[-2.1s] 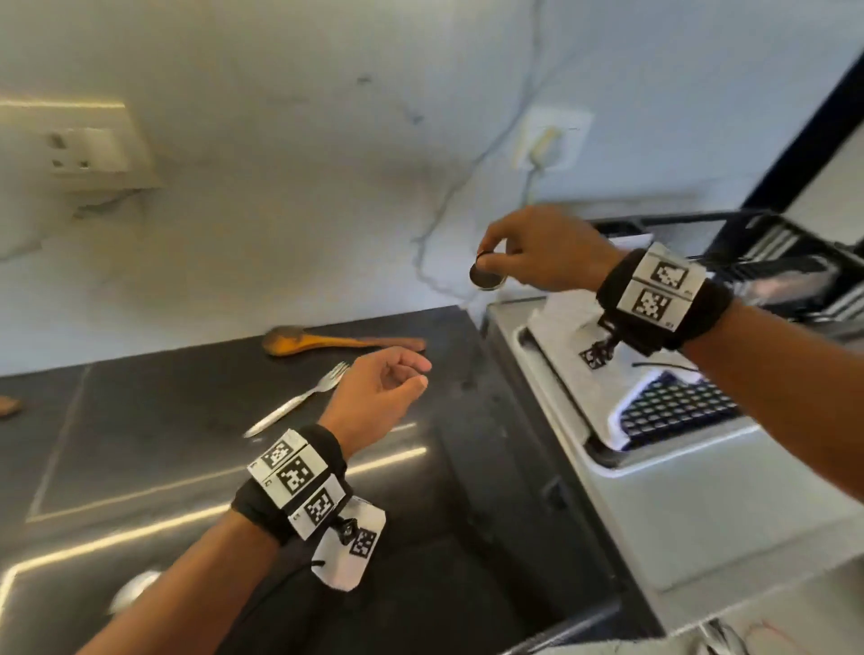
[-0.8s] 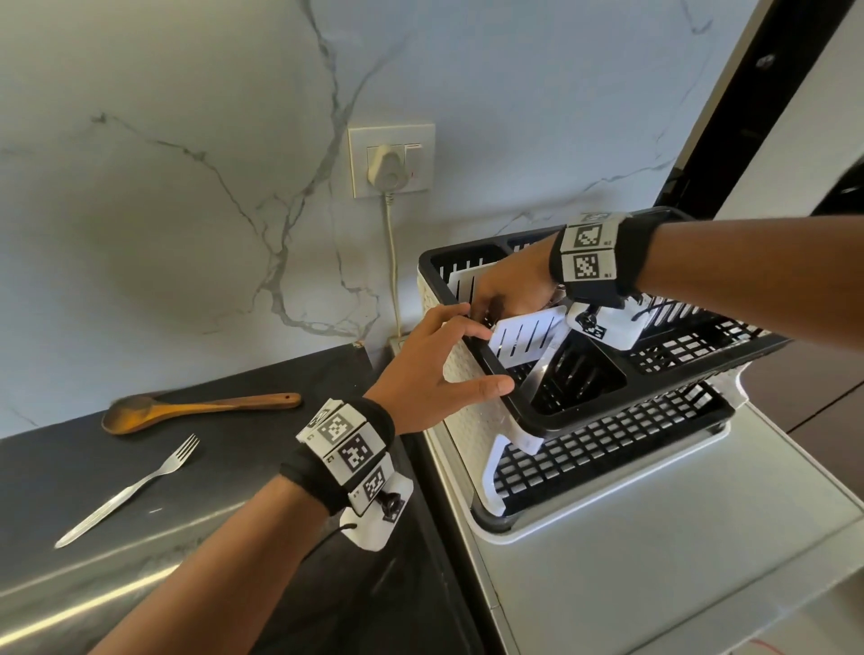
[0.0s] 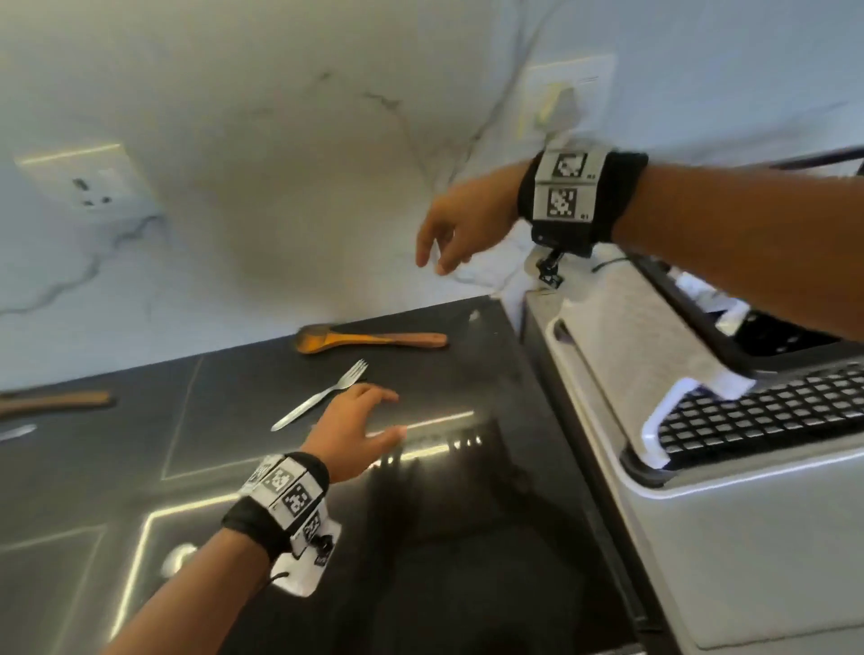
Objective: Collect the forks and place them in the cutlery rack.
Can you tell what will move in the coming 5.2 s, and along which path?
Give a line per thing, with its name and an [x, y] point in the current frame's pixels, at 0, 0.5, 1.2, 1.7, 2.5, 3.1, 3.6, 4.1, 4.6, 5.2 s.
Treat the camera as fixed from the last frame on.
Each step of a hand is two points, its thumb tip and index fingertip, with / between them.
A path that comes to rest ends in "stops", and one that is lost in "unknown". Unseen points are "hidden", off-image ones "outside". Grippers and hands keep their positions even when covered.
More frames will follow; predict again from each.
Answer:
large steel fork: [321, 394] [308, 405] [300, 401] [189, 437] [194, 431] [191, 433] [190, 433] [183, 423] [240, 423] [385, 419]
small steel fork: [13, 434] [13, 434] [13, 434] [13, 434] [11, 446] [44, 498] [61, 496] [140, 461] [214, 457] [391, 412]
left hand: [408, 430]/[398, 400] [234, 557]/[241, 518] [62, 601]/[55, 585] outside [12, 443]/[7, 440] outside [30, 480]/[15, 455] [93, 447]/[90, 418] [167, 403]/[195, 394] [338, 345]/[373, 339]
right hand: [435, 271]/[422, 268] [290, 405]/[307, 400] [266, 416]/[284, 413] [166, 464]/[174, 433] [171, 428]/[169, 407] [170, 435]/[168, 408] [168, 435]/[166, 414] [164, 425]/[160, 432] [219, 416]/[212, 423] [371, 391]/[360, 410]

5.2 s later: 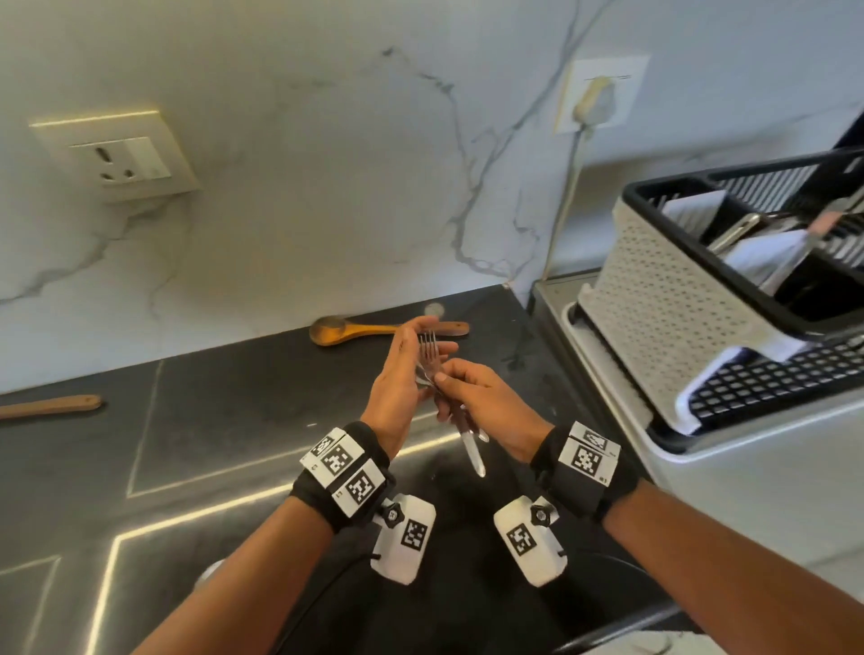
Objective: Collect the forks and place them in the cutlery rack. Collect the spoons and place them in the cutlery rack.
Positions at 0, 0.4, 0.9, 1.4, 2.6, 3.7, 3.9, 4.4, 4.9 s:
large steel fork: [451, 401] [640, 233] [716, 171] hidden hidden hidden hidden hidden hidden
small steel fork: [447, 396] [647, 232] [720, 170] hidden hidden hidden hidden hidden hidden
round steel spoon with red sticker: [209, 573] [209, 573] [209, 573] [209, 573] [209, 573] [227, 572] [218, 577] [144, 580] [69, 576]
slim steel teaspoon: outside outside outside outside outside outside [10, 654] [111, 594] [63, 577]
left hand: [411, 326]/[441, 320] [560, 257]/[595, 262] [735, 261]/[705, 224] [735, 272]/[705, 240] [222, 505]/[217, 494] outside [18, 612]/[12, 608] [79, 579]/[70, 562] [52, 564]/[39, 573]
right hand: [437, 373]/[430, 392] [640, 232]/[639, 249] [717, 163]/[720, 162] [673, 206]/[669, 210] [368, 409]/[350, 398] [195, 597]/[187, 565] [223, 591]/[201, 577] [118, 550]/[117, 569] [87, 565]/[77, 579]

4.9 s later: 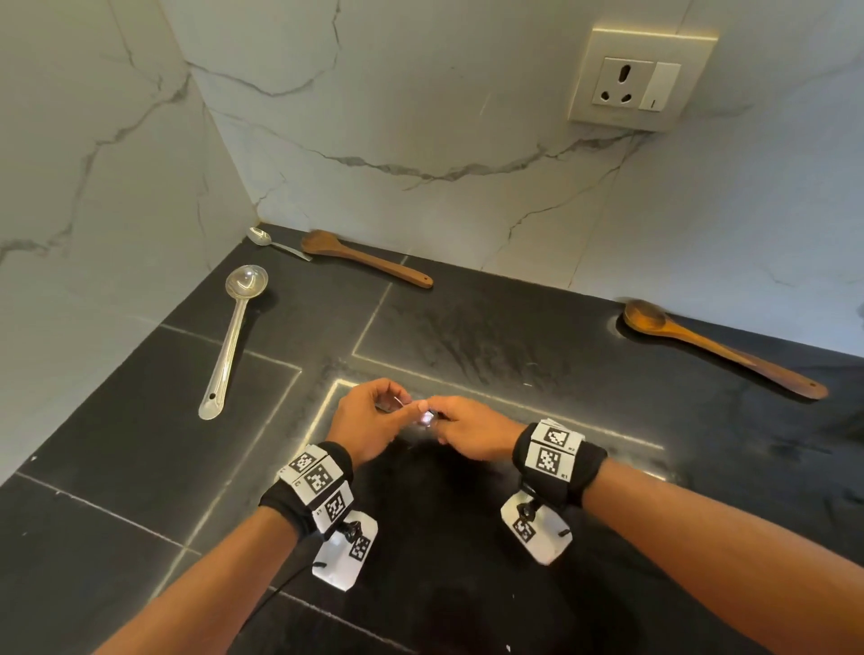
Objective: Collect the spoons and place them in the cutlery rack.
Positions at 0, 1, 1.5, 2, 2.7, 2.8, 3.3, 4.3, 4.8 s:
round steel spoon with red sticker: [435, 420] [452, 314] [435, 323] [472, 362] [590, 419] [610, 427] [671, 449] outside hidden
slim steel teaspoon: [423, 416] [448, 293] [430, 308] [479, 353] [624, 420] [650, 431] [732, 461] outside hidden
small steel spoon: [275, 244] [277, 240] [391, 353] [464, 379] [582, 422] [596, 438] [686, 452] outside hidden
left hand: [424, 403]/[407, 402] [335, 273]/[307, 264] [403, 341]/[398, 328] [429, 356]/[432, 347] [545, 385]/[544, 363] [564, 394]/[566, 381] [639, 391]/[634, 396] outside outside
right hand: [435, 417]/[421, 421] [436, 320]/[430, 301] [443, 329]/[438, 302] [484, 371]/[480, 367] [561, 381]/[549, 396] [580, 394]/[574, 417] [660, 426]/[637, 410] outside outside

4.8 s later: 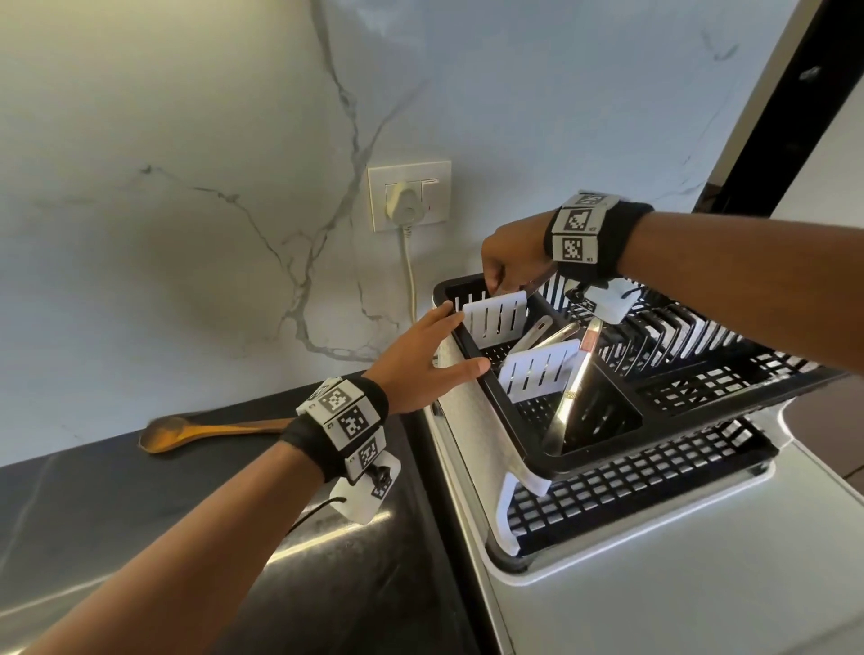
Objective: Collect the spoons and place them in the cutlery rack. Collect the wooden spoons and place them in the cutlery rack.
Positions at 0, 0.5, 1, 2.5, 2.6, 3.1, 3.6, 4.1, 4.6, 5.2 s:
orange wooden spoon: [229, 428] [229, 428] [230, 428] [106, 518] [104, 519] [99, 520] [72, 567] outside outside [39, 640]
left hand: [485, 361]/[462, 307] [414, 401]/[412, 368] outside/[65, 622] outside outside outside outside outside outside outside
right hand: [507, 285]/[508, 301] [409, 283]/[402, 284] [245, 448]/[239, 413] [92, 531]/[102, 525] [91, 534]/[99, 523] [88, 538]/[98, 527] [43, 610]/[52, 587] outside outside outside/[58, 639]

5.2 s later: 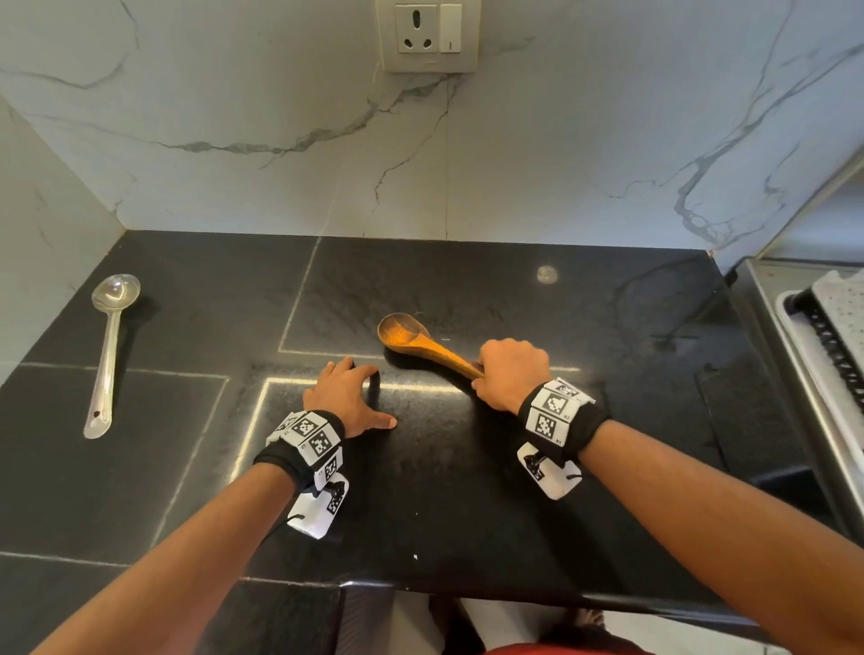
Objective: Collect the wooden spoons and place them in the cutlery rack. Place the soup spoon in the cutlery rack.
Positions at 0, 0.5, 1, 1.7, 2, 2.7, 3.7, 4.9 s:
orange wooden spoon: [466, 367] [768, 155] outside outside outside outside stops
brown wooden spoon: [463, 371] [761, 165] outside outside outside outside stops
long steel soup spoon: [109, 351] [109, 351] [109, 351] [109, 351] [109, 351] [109, 351] [109, 351] [160, 363]
left hand: [398, 419]/[377, 366] [582, 358]/[571, 324] outside outside outside outside [207, 534]/[131, 493] [212, 526]/[145, 481]
right hand: [481, 377]/[491, 370] [773, 177]/[776, 163] outside outside outside outside [302, 409]/[288, 397] [181, 443]/[178, 402]

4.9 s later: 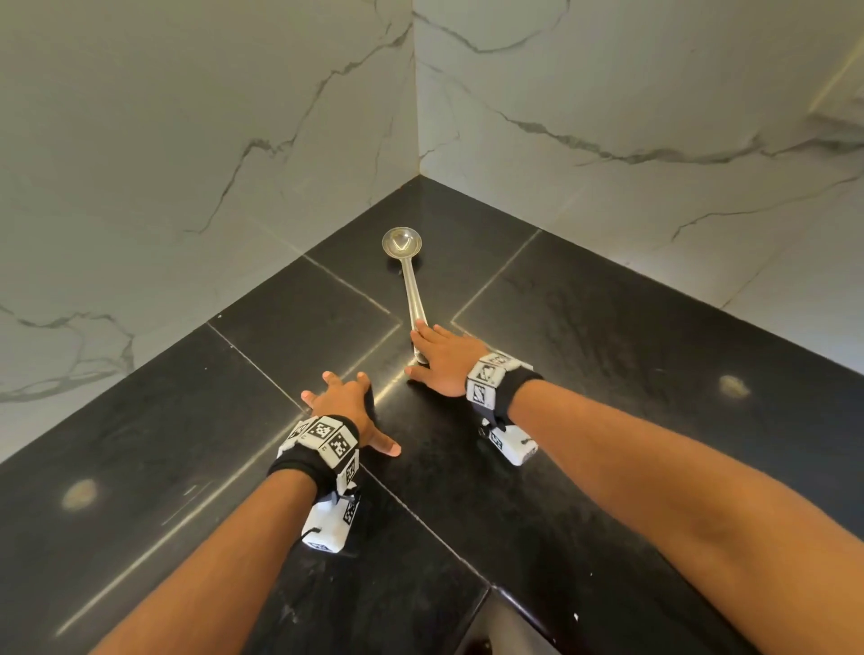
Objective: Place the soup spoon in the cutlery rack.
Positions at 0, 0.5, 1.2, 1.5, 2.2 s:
long steel soup spoon: [412, 293] [580, 471] outside hidden hidden
left hand: [400, 451]/[362, 380] [402, 450]/[363, 382] outside unknown
right hand: [409, 369]/[415, 333] [594, 498]/[590, 457] outside unknown

